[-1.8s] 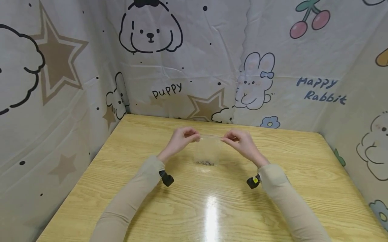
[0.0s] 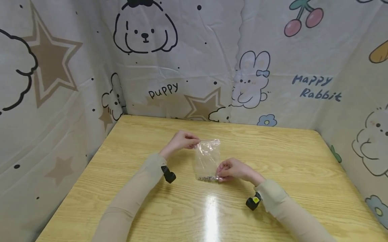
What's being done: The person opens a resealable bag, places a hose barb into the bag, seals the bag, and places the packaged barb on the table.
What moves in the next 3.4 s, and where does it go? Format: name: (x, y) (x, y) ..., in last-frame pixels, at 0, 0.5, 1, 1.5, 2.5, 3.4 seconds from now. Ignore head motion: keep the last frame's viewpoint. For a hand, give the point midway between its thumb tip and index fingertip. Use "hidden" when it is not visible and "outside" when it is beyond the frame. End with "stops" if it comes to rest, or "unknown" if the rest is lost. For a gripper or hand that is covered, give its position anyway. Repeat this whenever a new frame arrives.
left hand: (200, 140) (203, 142) (202, 145) (205, 145) (206, 160) (207, 161)
right hand: (217, 174) (219, 172) (222, 173) (225, 154) (222, 148) (222, 148)

